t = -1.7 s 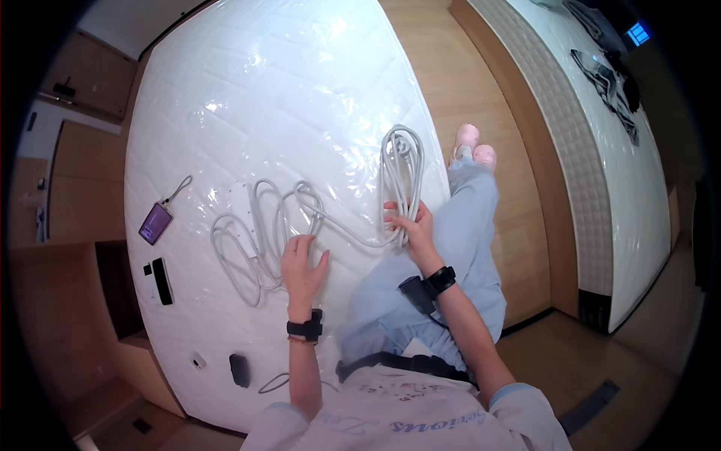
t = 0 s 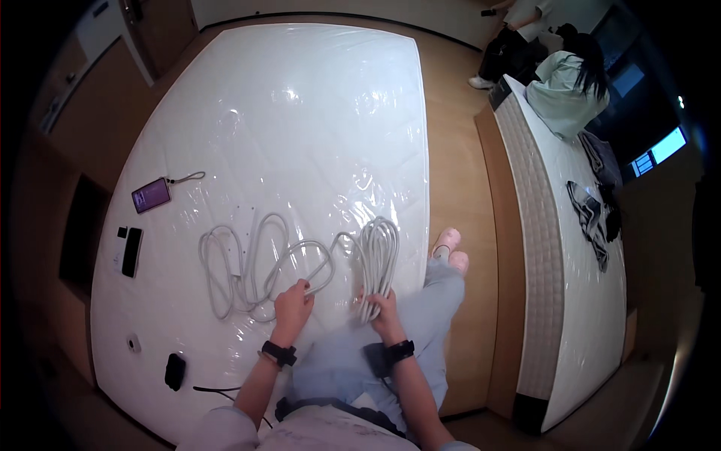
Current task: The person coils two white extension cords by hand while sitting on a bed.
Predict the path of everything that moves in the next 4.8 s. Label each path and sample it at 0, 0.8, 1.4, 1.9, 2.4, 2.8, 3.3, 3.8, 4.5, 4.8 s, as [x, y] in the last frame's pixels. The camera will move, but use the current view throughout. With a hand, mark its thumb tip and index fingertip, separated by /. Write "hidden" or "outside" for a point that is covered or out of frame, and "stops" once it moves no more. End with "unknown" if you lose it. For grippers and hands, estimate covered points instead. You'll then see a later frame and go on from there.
white extension cord with power strip: [376, 268] [393, 268] [388, 266] [379, 268] [391, 270] [391, 268] [384, 269] [368, 269] [371, 271] [376, 272]
left hand: [312, 299]/[306, 286] [314, 272]/[312, 256] [334, 279]/[327, 277] [358, 288]/[358, 287] [292, 250]/[297, 252] [328, 315]/[323, 310] [337, 284]/[324, 277] [376, 305]/[359, 289] [355, 291]/[355, 279] [345, 305]/[344, 285]

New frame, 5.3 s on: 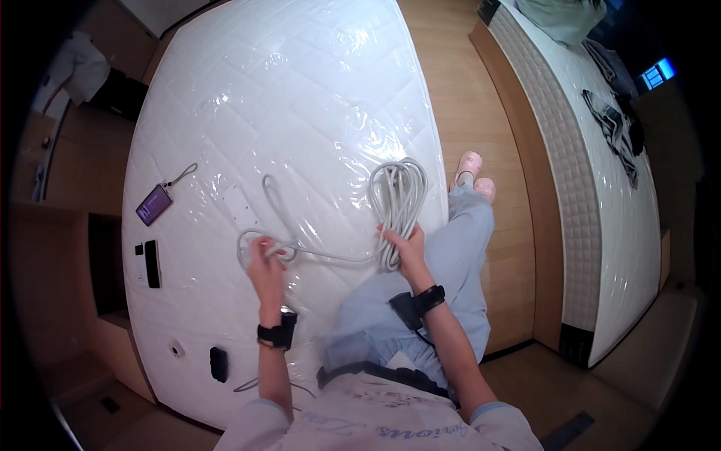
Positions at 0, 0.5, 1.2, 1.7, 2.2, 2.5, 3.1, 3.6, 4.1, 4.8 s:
left hand: [271, 252]/[271, 240] [196, 273]/[207, 276] [207, 289]/[189, 282] [207, 251]/[209, 258] [199, 304]/[201, 308] [282, 261]/[283, 256] [336, 215]/[333, 217] [301, 203]/[291, 198] [207, 228]/[221, 224] [370, 233]/[369, 220]

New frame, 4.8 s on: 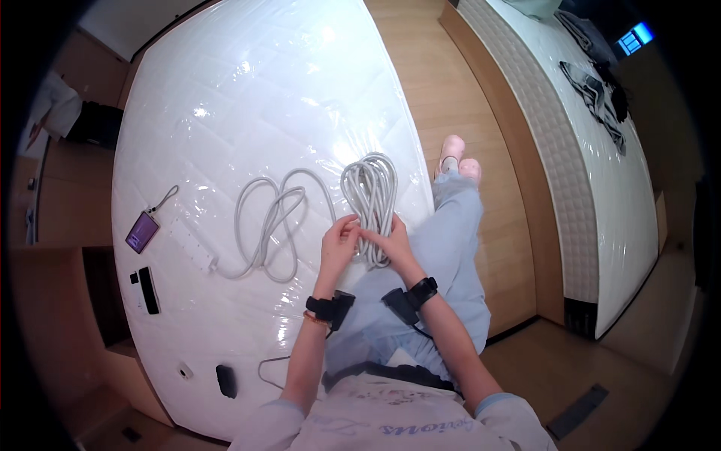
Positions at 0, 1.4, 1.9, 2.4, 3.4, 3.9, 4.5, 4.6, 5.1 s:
left hand: [357, 233]/[356, 220] [334, 239]/[327, 234] [371, 251]/[367, 227] [325, 248]/[328, 248] [298, 227]/[283, 209] [281, 235]/[266, 223] [351, 248]/[355, 226] [349, 245]/[358, 226] [365, 208]/[341, 210]

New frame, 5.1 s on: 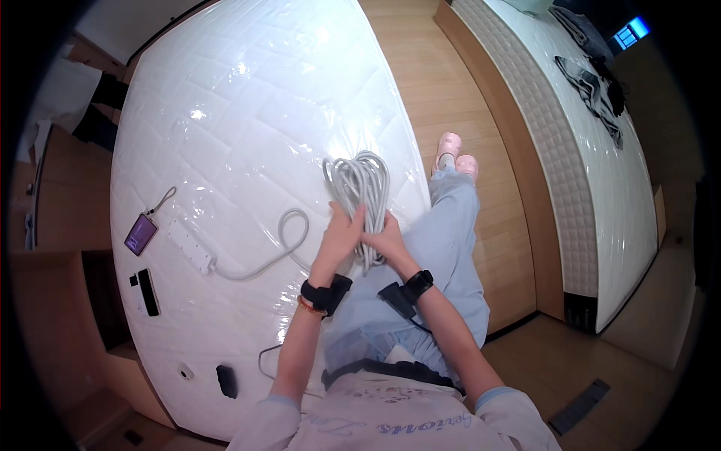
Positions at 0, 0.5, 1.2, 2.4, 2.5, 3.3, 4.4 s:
left hand: [360, 206]/[337, 208] [380, 206]/[325, 186] [324, 225]/[299, 202] [345, 234]/[327, 241] [352, 234]/[332, 240] [363, 227]/[353, 210] [286, 255]/[241, 265]

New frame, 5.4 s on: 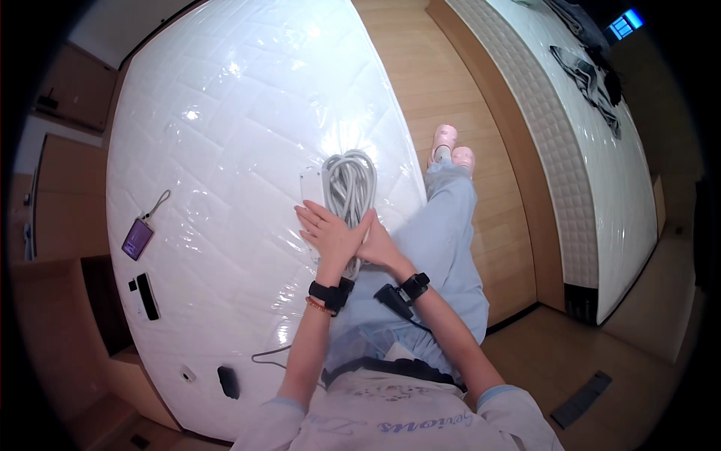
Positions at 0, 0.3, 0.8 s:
white extension cord with power strip: [349, 206] [338, 208] [306, 208]
left hand: [371, 213]/[305, 205] [322, 215]/[295, 206] [306, 226]/[299, 221]
right hand: [344, 244]/[362, 211] [332, 239]/[355, 207] [311, 256]/[325, 207]

